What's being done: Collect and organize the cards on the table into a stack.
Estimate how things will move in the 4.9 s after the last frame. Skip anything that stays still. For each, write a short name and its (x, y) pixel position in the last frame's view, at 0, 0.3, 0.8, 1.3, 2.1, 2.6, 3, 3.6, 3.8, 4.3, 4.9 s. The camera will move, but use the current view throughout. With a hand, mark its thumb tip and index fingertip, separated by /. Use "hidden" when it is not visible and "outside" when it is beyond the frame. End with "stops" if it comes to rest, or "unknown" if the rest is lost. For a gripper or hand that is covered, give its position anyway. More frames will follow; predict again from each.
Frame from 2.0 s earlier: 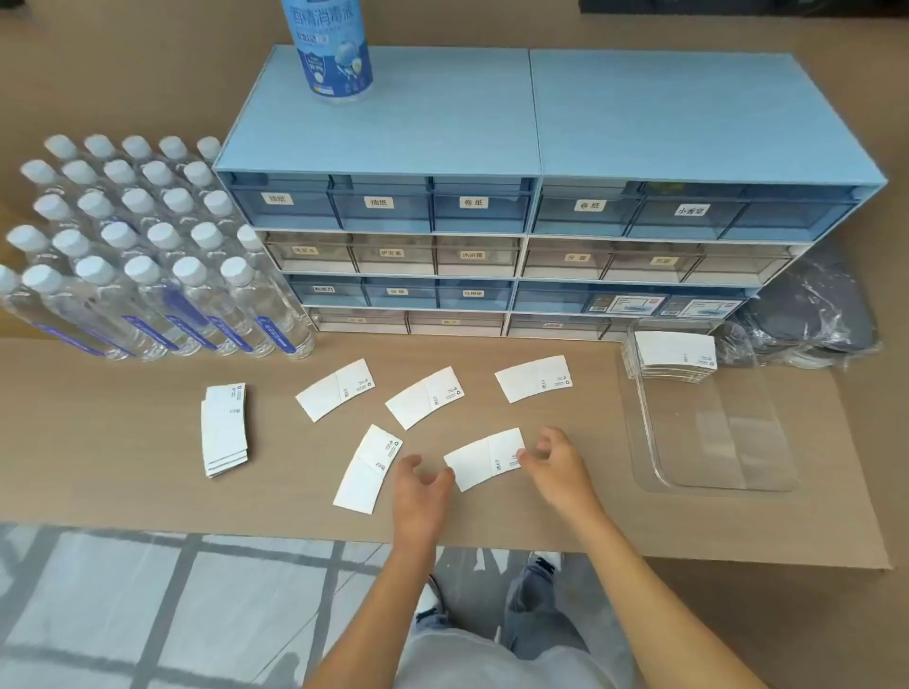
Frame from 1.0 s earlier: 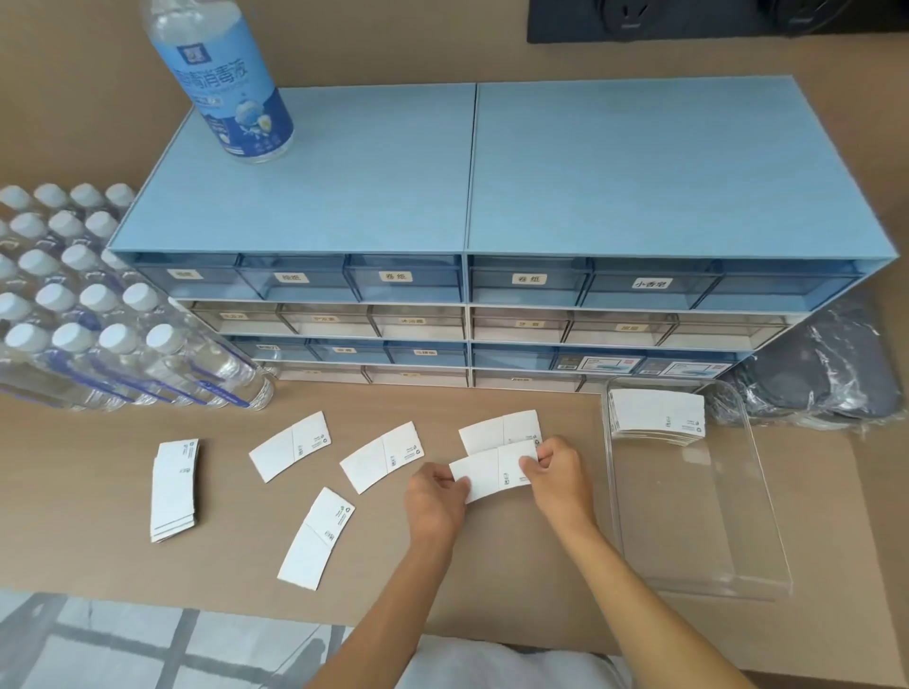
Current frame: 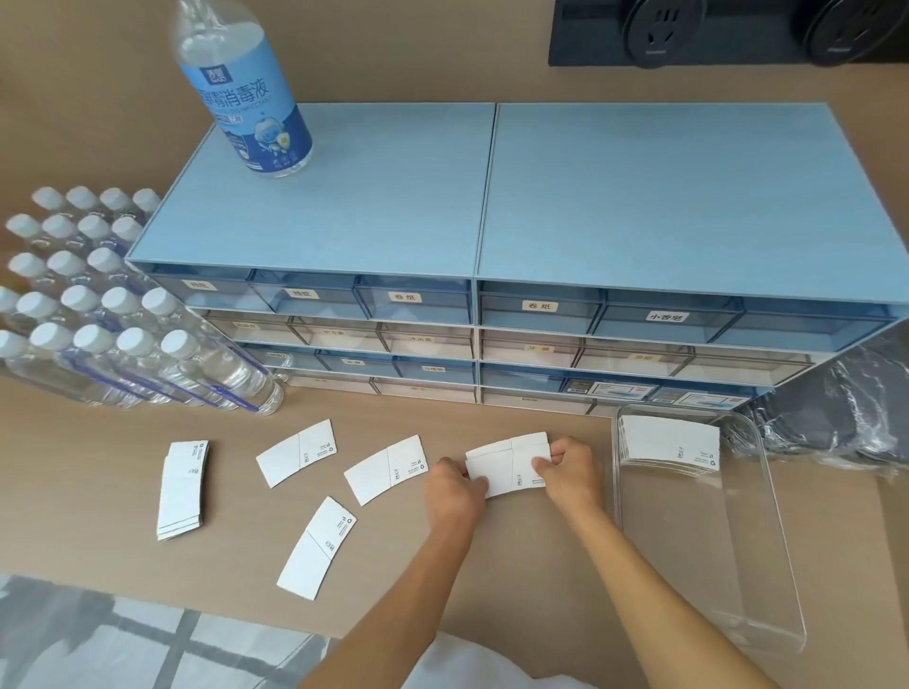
white curved card: (508, 467) (481, 481) (330, 569) (294, 559) (358, 505) (379, 482) (376, 483) (306, 479) (296, 458) (295, 450) (352, 502)
left hand: (483, 482)/(471, 474) (456, 496)/(448, 500) (312, 596)/(298, 617) (274, 600)/(265, 613) (324, 521)/(321, 520) (347, 489)/(342, 488) (344, 497)/(339, 494) (280, 488)/(276, 492) (265, 464)/(266, 472) (269, 456)/(263, 466) (326, 510)/(314, 511)
right hand: (539, 461)/(544, 458) (510, 476)/(513, 473) (363, 546)/(367, 543) (328, 524)/(329, 517) (387, 494)/(401, 495) (409, 474)/(421, 470) (403, 478)/(413, 473) (330, 473)/(344, 480) (318, 449)/(338, 456) (312, 443)/(335, 434) (380, 493)/(381, 502)

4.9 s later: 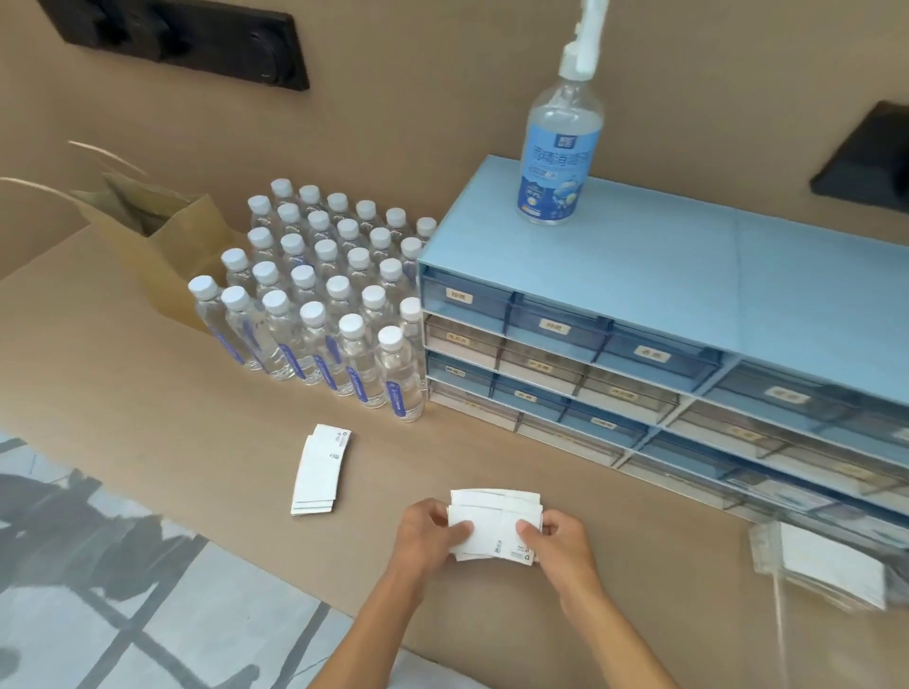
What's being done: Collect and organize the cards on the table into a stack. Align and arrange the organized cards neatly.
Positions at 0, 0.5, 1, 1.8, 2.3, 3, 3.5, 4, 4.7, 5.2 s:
white curved card: (494, 530) (593, 616) (599, 633) (606, 636) (603, 631) (577, 631) (428, 586) (321, 500) (302, 475) (318, 486)
stack of white cards: (321, 469) (321, 469) (321, 469) (321, 469) (321, 469) (321, 469) (321, 469) (321, 469) (316, 481) (331, 493)
left hand: (467, 531)/(457, 528) (560, 609)/(556, 596) (589, 633)/(577, 599) (578, 601)/(590, 606) (566, 599)/(583, 606) (557, 641)/(559, 616) (408, 592)/(396, 614) (301, 519)/(295, 543) (299, 485)/(295, 508) (312, 501)/(305, 507)
right hand: (521, 528)/(525, 538) (628, 641)/(632, 624) (643, 640)/(641, 632) (654, 636)/(624, 622) (650, 629)/(621, 619) (586, 651)/(604, 625) (445, 577)/(455, 565) (330, 480)/(340, 457) (308, 460)/(322, 432) (329, 478)/(333, 471)

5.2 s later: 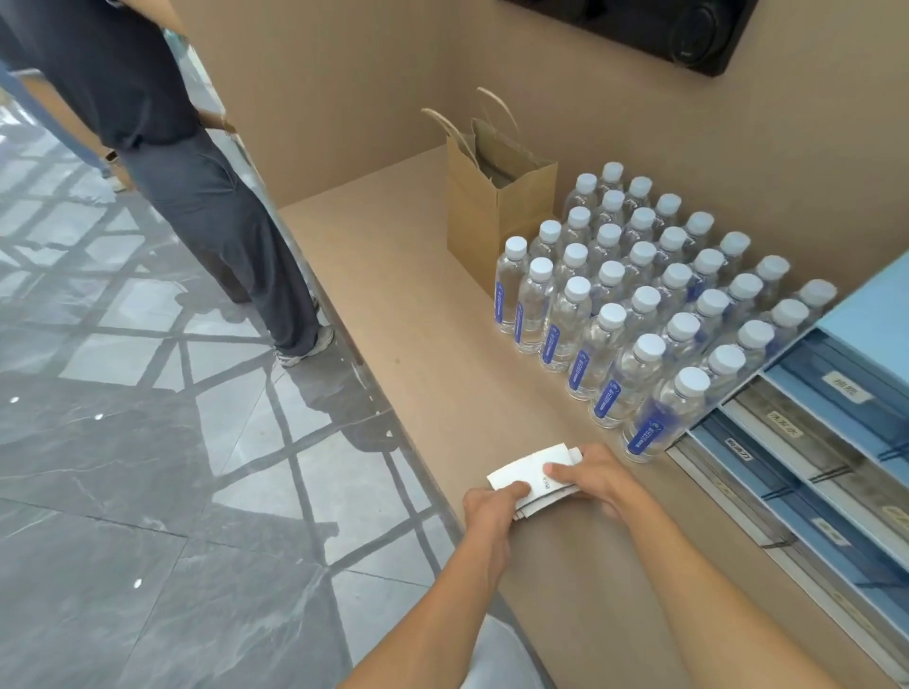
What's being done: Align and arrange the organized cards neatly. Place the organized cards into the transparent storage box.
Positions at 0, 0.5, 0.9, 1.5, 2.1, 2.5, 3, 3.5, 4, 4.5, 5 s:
white curved card: (535, 477) (671, 686) outside outside outside outside outside outside outside outside outside
stack of white cards: (538, 487) (669, 675) outside outside outside outside outside outside outside outside outside
left hand: (529, 489)/(520, 490) (663, 687)/(652, 645) outside outside outside outside outside outside outside outside outside
right hand: (547, 475)/(551, 470) outside outside outside outside outside outside outside outside outside outside

